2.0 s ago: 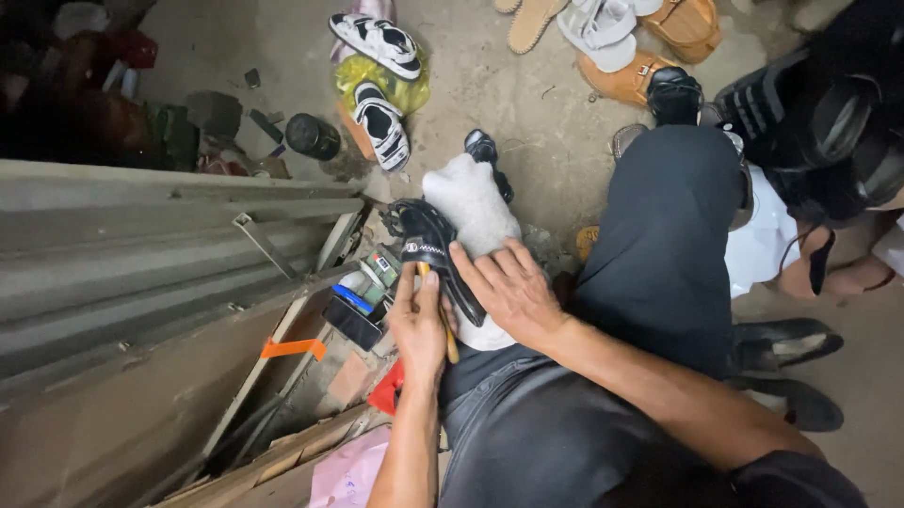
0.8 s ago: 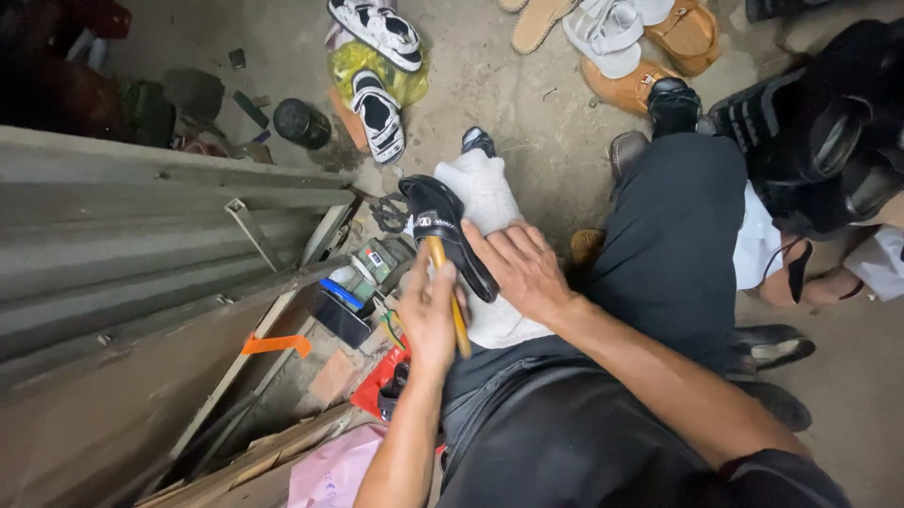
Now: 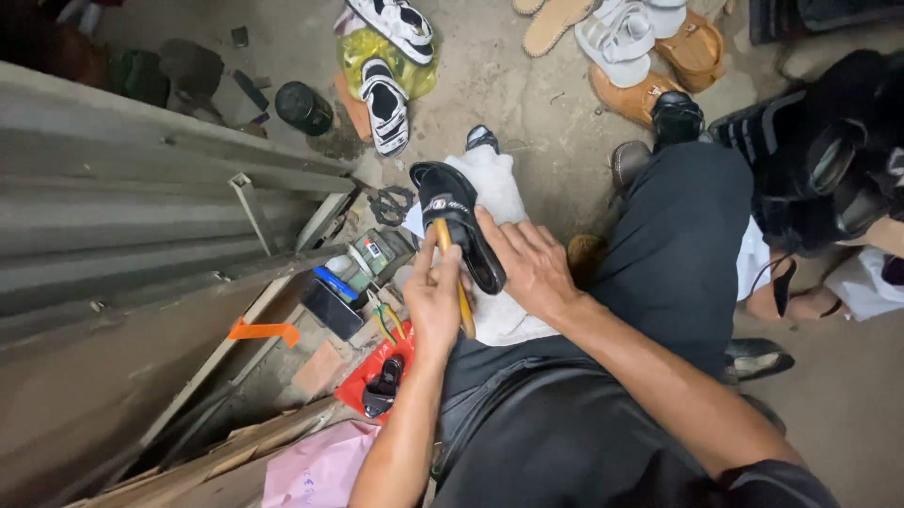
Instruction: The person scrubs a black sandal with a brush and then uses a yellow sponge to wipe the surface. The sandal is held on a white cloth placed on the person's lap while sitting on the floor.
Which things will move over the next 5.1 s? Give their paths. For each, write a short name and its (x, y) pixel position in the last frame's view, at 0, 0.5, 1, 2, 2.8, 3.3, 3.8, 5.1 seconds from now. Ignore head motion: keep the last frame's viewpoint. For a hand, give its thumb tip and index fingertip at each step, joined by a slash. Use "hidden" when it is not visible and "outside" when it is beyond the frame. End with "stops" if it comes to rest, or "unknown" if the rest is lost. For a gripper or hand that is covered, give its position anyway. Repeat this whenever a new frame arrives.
yellow wooden shoe brush: (452, 265) (467, 272) (502, 296) (456, 225) (455, 230) (422, 215) (445, 210) (447, 272)
black slide sandal with logo: (458, 223) (463, 222) (511, 214) (535, 220) (536, 224) (532, 227) (531, 225) (464, 229)
left hand: (452, 249)/(437, 230) (473, 265)/(452, 242) (502, 343)/(486, 287) (468, 253)/(461, 224) (457, 260)/(449, 232) (437, 247)/(427, 221) (453, 234)/(447, 216) (443, 257)/(440, 233)
right hand: (495, 251)/(478, 211) (502, 251)/(483, 210) (539, 256)/(534, 200) (558, 260)/(554, 204) (563, 267)/(555, 205) (561, 271)/(554, 207) (558, 271)/(551, 208) (506, 253)/(490, 225)

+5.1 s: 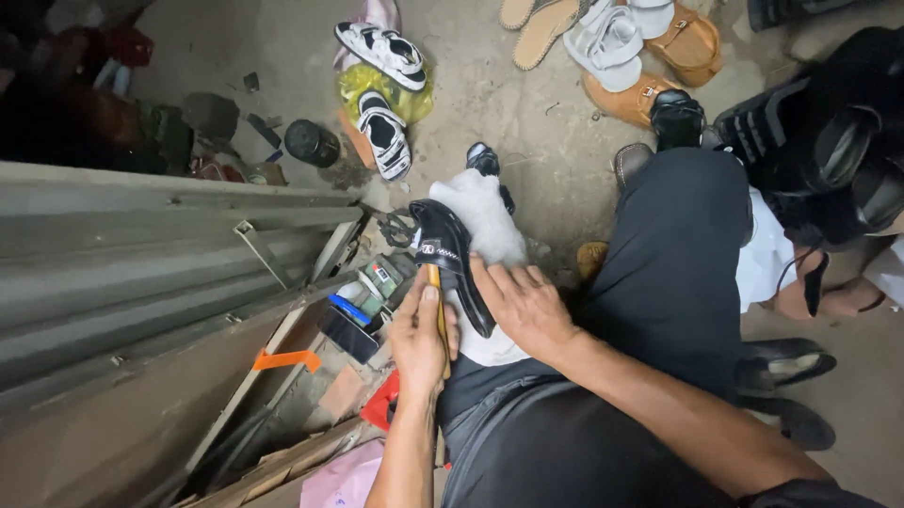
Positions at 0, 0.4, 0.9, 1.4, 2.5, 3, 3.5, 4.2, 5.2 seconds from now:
yellow wooden shoe brush: (438, 303) (451, 299) (440, 285) (469, 301) (464, 270) (471, 264) (484, 270) (417, 243) (395, 236)
black slide sandal with logo: (449, 261) (453, 255) (451, 253) (459, 237) (480, 244) (480, 246) (475, 241) (500, 246) (519, 243)
left hand: (431, 289)/(430, 265) (449, 331)/(442, 301) (440, 296)/(431, 271) (470, 343)/(455, 311) (461, 299)/(446, 260) (477, 293)/(468, 264) (483, 306)/(478, 279) (423, 265)/(408, 241) (406, 261)/(385, 238)
right hand: (493, 280)/(474, 255) (501, 275)/(481, 248) (499, 279)/(476, 249) (504, 289)/(489, 240) (511, 287)/(496, 240) (515, 289)/(501, 240) (506, 284)/(510, 255) (516, 293)/(512, 247) (521, 292)/(528, 255)

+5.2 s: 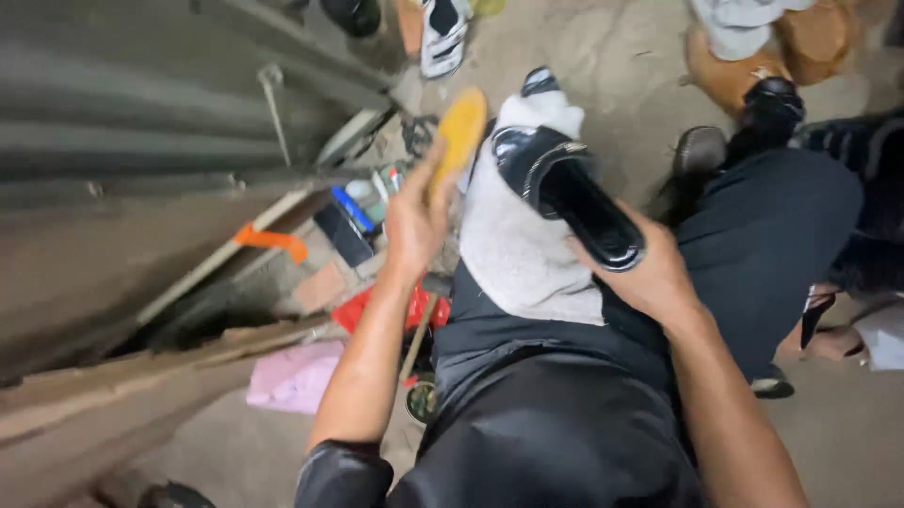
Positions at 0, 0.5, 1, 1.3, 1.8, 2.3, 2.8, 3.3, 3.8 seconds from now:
yellow wooden shoe brush: (456, 141) (395, 185) (327, 255) (324, 304) (339, 319) (337, 327) (352, 295) (477, 196) (459, 221)
black slide sandal with logo: (565, 192) (486, 248) (418, 283) (384, 314) (387, 315) (387, 315) (387, 315) hidden hidden
black strappy sandal: (540, 83) (540, 83) (540, 83) (540, 83) (540, 83) (540, 83) (540, 83) (540, 83) (543, 121)
left hand: (458, 175)/(444, 140) (419, 231)/(394, 209) (360, 295)/(340, 277) (343, 331)/(335, 325) (360, 335)/(348, 333) (356, 341)/(350, 338) (375, 310)/(366, 305) (477, 225)/(471, 212) (465, 219)/(453, 210)
right hand: (574, 248)/(593, 211) (484, 263)/(465, 229) (437, 291)/(400, 261) (455, 262)/(456, 223) (446, 258)/(451, 221) (455, 218)/(475, 162) (518, 179)/(545, 139) (734, 125)/(737, 107) (541, 146)/(555, 171)

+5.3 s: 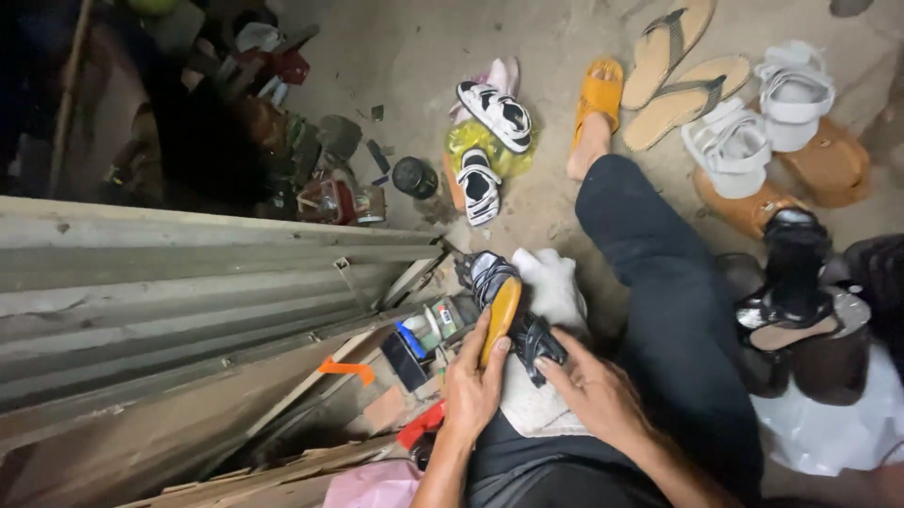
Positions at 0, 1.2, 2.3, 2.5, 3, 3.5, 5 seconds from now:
yellow wooden shoe brush: (500, 317) (492, 322) (485, 315) (489, 322) (481, 325) (486, 335) (476, 337)
left hand: (504, 342)/(488, 310) (486, 347)/(482, 321) (482, 340)/(474, 306) (481, 347)/(486, 324) (480, 350)/(479, 330) (480, 360)/(462, 320) (484, 356)/(472, 322)
right hand: (542, 367)/(548, 332) (518, 352)/(530, 308) (517, 357)/(525, 309) (516, 356)/(524, 314) (519, 359)/(530, 315) (514, 353)/(525, 312) (510, 357)/(517, 309)

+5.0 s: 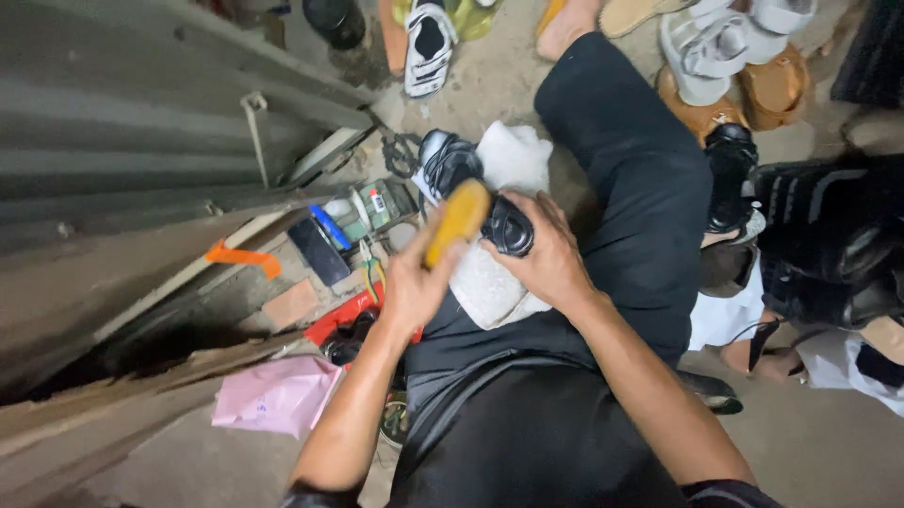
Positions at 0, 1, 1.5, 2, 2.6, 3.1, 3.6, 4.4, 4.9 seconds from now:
yellow wooden shoe brush: (456, 223) (427, 230) (466, 201) (477, 202) (478, 196) (482, 212) (470, 177) (435, 160) (450, 156)
black strappy sandal: (477, 193) (480, 194) (540, 228) (542, 228) (538, 227) (532, 225) stops
left hand: (466, 246)/(451, 205) (439, 229)/(419, 197) (479, 224)/(462, 180) (483, 225)/(474, 185) (480, 218)/(467, 170) (493, 237)/(481, 189) (479, 196)/(459, 158) (445, 179)/(419, 141) (455, 180)/(433, 138)
right hand: (484, 250)/(501, 194) (484, 239)/(497, 189) (549, 284)/(559, 214) (550, 282)/(559, 213) (545, 282)/(553, 214) stops

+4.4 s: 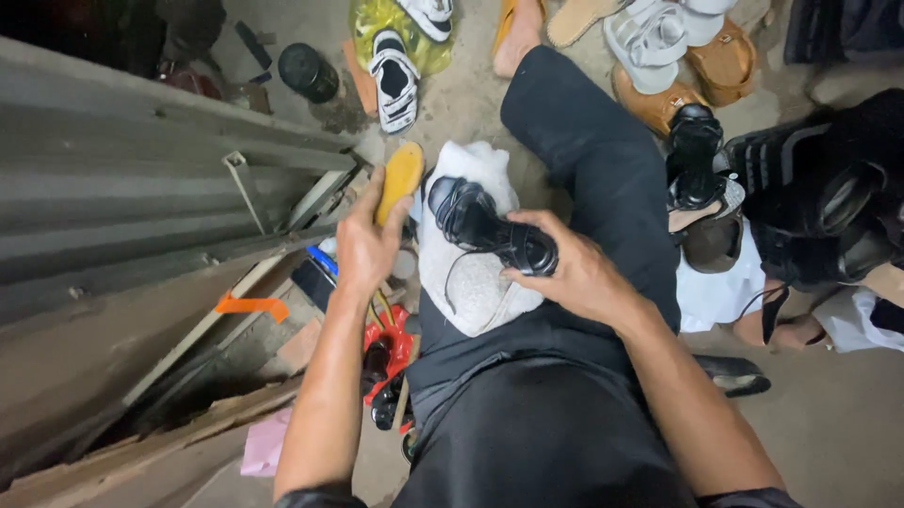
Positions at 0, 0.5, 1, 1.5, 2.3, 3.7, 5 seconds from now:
yellow wooden shoe brush: (400, 182) (414, 177) (433, 213) (415, 245) (445, 221) (453, 231) (491, 254)
left hand: (411, 198)/(383, 168) (422, 198)/(396, 163) (445, 237)/(424, 199) (427, 270)/(404, 228) (454, 253)/(442, 216) (454, 256)/(446, 213) (490, 280)/(485, 239)
right hand: (511, 279)/(509, 216) (511, 275)/(507, 212) (509, 279)/(505, 215) (515, 279)/(515, 215) (508, 276)/(509, 213) (506, 278)/(512, 213) (502, 268)/(517, 234)

